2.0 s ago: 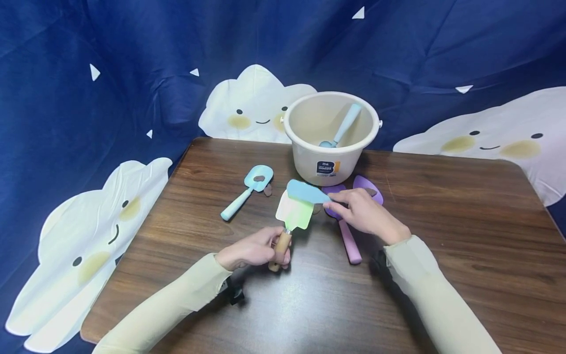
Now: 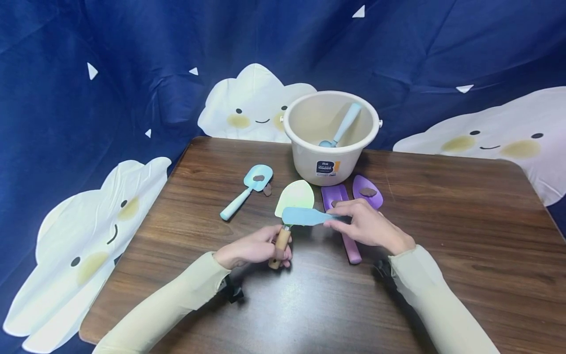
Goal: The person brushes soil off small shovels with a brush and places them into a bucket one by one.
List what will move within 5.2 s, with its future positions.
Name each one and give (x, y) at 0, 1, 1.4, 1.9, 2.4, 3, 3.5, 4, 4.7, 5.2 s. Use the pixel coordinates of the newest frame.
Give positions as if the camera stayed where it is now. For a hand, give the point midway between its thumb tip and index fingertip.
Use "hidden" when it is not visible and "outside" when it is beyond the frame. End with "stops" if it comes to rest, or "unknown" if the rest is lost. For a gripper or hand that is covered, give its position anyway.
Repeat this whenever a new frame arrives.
light blue brush: (318, 217) (332, 198) (344, 197) (366, 200) (381, 201) (403, 201) (412, 200) (419, 203) stops
green shovel with wooden handle: (288, 225) (295, 233) (297, 236) (295, 217) (289, 181) (296, 159) (296, 146) (301, 140) (302, 139) (328, 134)
left hand: (296, 250) (288, 261) (289, 265) (294, 248) (300, 210) (308, 183) (310, 171) (308, 157) (302, 143) (273, 172)
right hand: (330, 223) (344, 204) (356, 202) (378, 206) (393, 207) (414, 207) (424, 208) (431, 210) stops

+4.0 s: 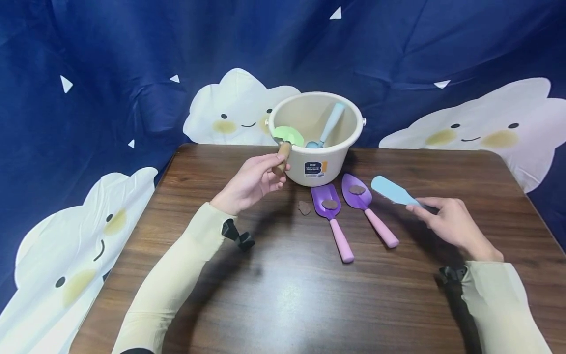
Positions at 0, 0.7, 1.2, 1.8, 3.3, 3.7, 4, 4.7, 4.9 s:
light blue brush: (405, 198) (406, 199) (408, 199) (416, 201) (403, 203) (384, 200) (360, 201) (311, 208) (306, 211)
green shovel with wooden handle: (287, 143) (288, 141) (313, 134) stops
light blue shovel: (233, 195) (233, 195) (233, 195) (235, 196) (236, 200) (244, 204) (255, 213) (269, 222) (270, 222)
left hand: (294, 159) (288, 146) (261, 175) (235, 199) (248, 212) (258, 222) (271, 234) (286, 248) (288, 249)
right hand: (417, 204) (419, 206) (420, 206) (429, 208) (415, 209) (396, 208) (373, 207) (325, 215) (323, 221)

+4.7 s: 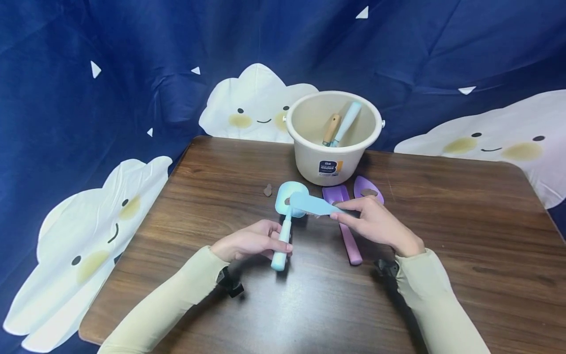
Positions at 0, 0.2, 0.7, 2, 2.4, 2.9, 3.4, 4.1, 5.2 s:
light blue brush: (324, 207) (319, 210) (312, 213) (305, 208) (307, 204) (309, 197) (305, 207) stops
right hand: (338, 216) (335, 222) (325, 220) (319, 210) (320, 207) (323, 199) (318, 211) stops

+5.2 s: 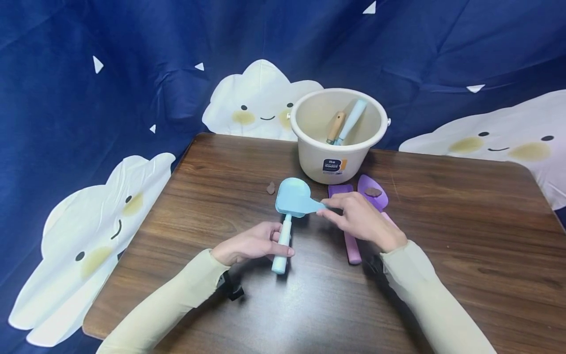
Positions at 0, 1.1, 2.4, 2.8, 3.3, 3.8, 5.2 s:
light blue brush: (312, 206) (315, 200) (313, 205) (318, 192) (325, 183) (332, 179) (314, 198)
light blue shovel: (287, 218) (290, 220) (289, 218) (289, 219) (288, 217) (282, 202) (285, 204)
left hand: (298, 249) (298, 252) (297, 250) (295, 251) (295, 246) (287, 227) (298, 225)
right hand: (325, 209) (329, 203) (327, 208) (333, 198) (338, 190) (345, 186) (327, 204)

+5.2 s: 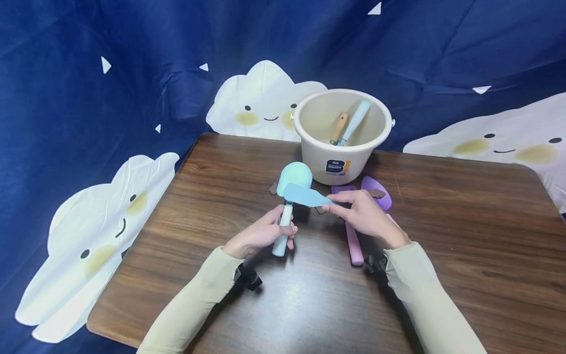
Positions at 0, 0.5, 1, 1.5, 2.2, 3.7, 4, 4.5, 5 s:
light blue brush: (317, 199) (317, 198) (332, 178) (308, 201) (326, 182) (314, 196) (329, 183) (319, 196) (320, 202)
left hand: (301, 226) (299, 230) (298, 235) (302, 228) (298, 233) (298, 234) (297, 237) (297, 228) (298, 230)
right hand: (330, 205) (330, 202) (343, 183) (320, 205) (337, 189) (327, 200) (338, 189) (333, 203) (333, 207)

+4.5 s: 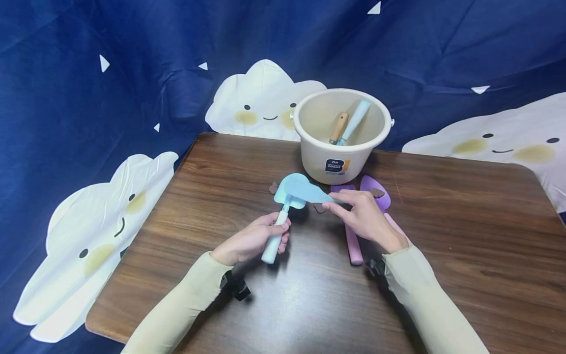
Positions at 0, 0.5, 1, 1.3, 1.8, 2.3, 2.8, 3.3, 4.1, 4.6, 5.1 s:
light blue brush: (318, 196) (320, 202) (327, 185) (306, 204) (311, 203) (333, 182) (318, 209) (323, 205) (365, 193) (397, 189) (425, 184)
light blue shovel: (286, 209) (287, 210) (289, 214) (291, 216) (292, 216) (291, 216) (288, 215) (289, 215) (296, 210) (315, 178) (317, 152)
left hand: (296, 227) (297, 229) (297, 237) (299, 237) (299, 238) (298, 238) (299, 232) (298, 238) (301, 233) (326, 195) (330, 161)
right hand: (332, 203) (332, 206) (338, 192) (321, 210) (325, 209) (343, 190) (333, 215) (336, 212) (377, 199) (407, 199) (432, 197)

